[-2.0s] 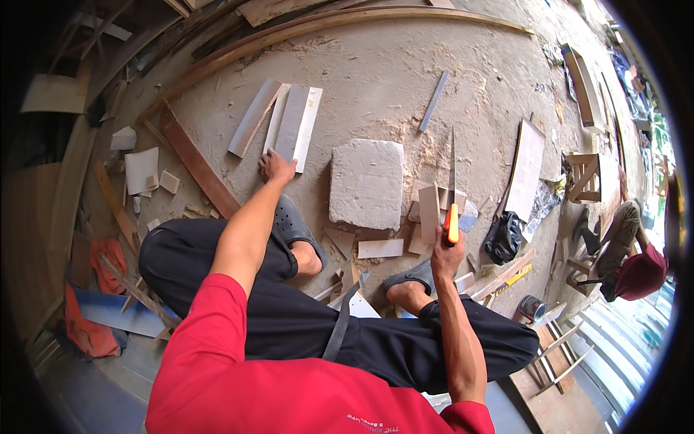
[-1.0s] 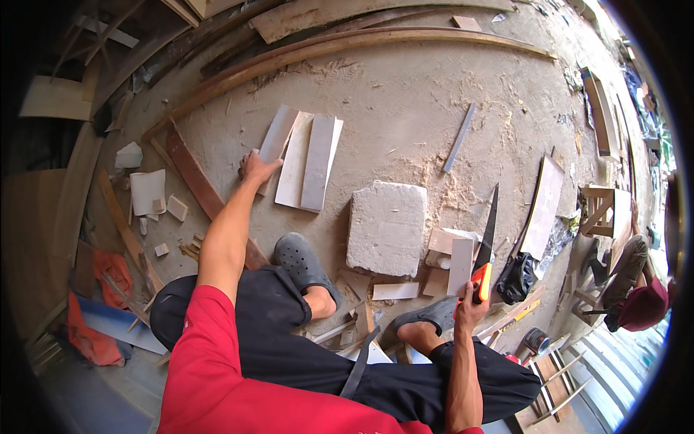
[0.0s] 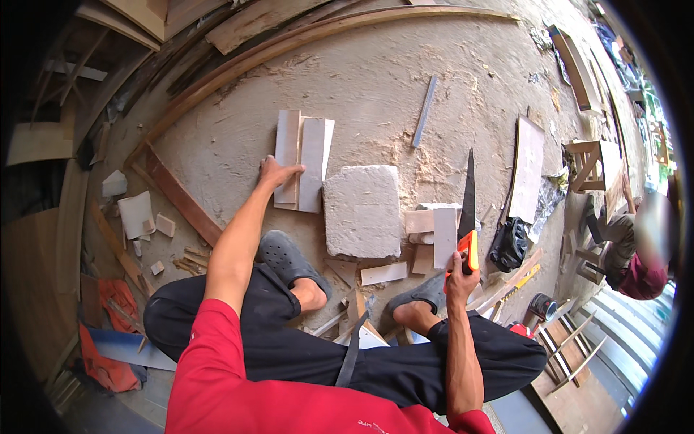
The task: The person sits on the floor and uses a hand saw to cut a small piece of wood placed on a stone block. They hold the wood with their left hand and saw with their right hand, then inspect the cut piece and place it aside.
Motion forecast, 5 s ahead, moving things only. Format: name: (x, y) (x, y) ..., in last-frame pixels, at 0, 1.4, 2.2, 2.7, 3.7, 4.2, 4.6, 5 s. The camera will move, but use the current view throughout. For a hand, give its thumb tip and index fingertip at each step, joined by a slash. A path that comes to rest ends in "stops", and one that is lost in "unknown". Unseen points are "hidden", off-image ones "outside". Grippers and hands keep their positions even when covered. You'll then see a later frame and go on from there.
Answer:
hand saw with orange and yellow handle: (468, 217) (510, 279) (507, 271) (496, 263) (523, 276) (511, 264) (519, 260) (529, 266)
small pale rectangular wood piece: (445, 238) (482, 264) (480, 263) (460, 249) (416, 230) (416, 220) (403, 224) (405, 227)
wide white board: (304, 164) (370, 214) (365, 208) (372, 216) stops
narrow plywood strips: (287, 155) (357, 201) (353, 191) (363, 210) stops
narrow plywood strips: (312, 165) (391, 226) (384, 215) (388, 229) stops
left hand: (301, 168)/(270, 159) (371, 213)/(342, 192) (384, 224)/(356, 183) (438, 237)/(421, 204) (422, 207)/(408, 194) (423, 198)/(401, 178) (411, 202)/(387, 183) (412, 204)/(389, 186)
right hand: (459, 254)/(460, 260) (484, 274)/(484, 276) (478, 270)/(480, 276) (457, 260)/(462, 261) (470, 274)/(481, 279) (476, 279)/(484, 279) (479, 273)/(485, 277) (485, 274)/(490, 278)

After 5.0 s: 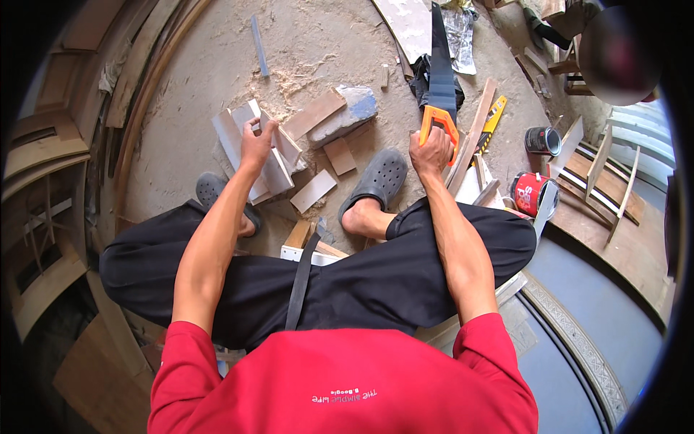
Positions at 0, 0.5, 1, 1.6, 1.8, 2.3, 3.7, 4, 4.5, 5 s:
hand saw with orange and yellow handle: (440, 89) (471, 123) (463, 125) (424, 133) stops
small pale rectangular wood piece: (282, 141) (285, 143) (291, 155) (314, 162) (312, 166) (336, 171) stops
narrow plywood strips: (268, 159) (268, 159) (268, 159) (268, 159) (268, 159) (268, 159) (283, 143) (282, 145) (279, 139) (257, 145)
left hand: (275, 120)/(259, 121) (279, 122)/(263, 123) (287, 136)/(269, 136) (310, 146)/(294, 144) (293, 149)/(287, 150) (265, 164)/(247, 169) (273, 180)/(255, 168) (253, 173)/(242, 164) (253, 176)/(239, 169) (252, 179)/(241, 174)
right hand: (419, 133)/(429, 134) (436, 142)/(446, 150) (428, 147)/(443, 152) (313, 158)/(317, 139) (315, 165)/(316, 147) (335, 165)/(340, 148) (304, 160)/(306, 158) (304, 169)/(307, 159) (297, 169)/(306, 163) (282, 177)/(291, 167)

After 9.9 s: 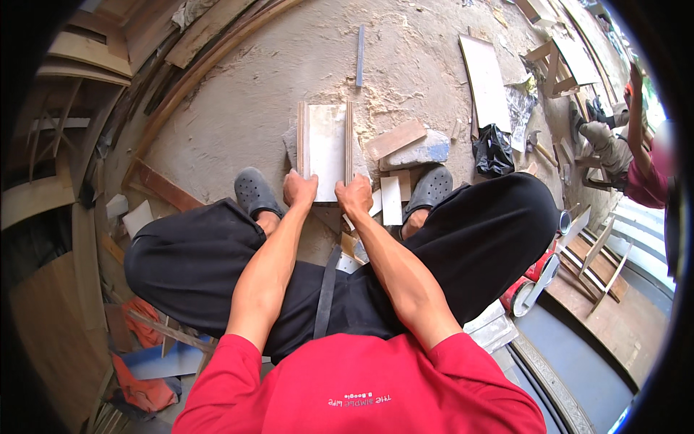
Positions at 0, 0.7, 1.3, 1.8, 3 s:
claw hammer with wooden handle: (539, 145) (539, 145) (539, 145) (539, 145) (517, 175)
left hand: (314, 176)/(298, 176) (324, 163)/(288, 152) (417, 166)/(406, 133) (429, 166)/(436, 142) (429, 176)/(435, 153)
right hand: (341, 182)/(356, 178) (347, 183)/(374, 172) (454, 183)/(465, 184) (510, 174)/(512, 176) (520, 189)/(525, 192)

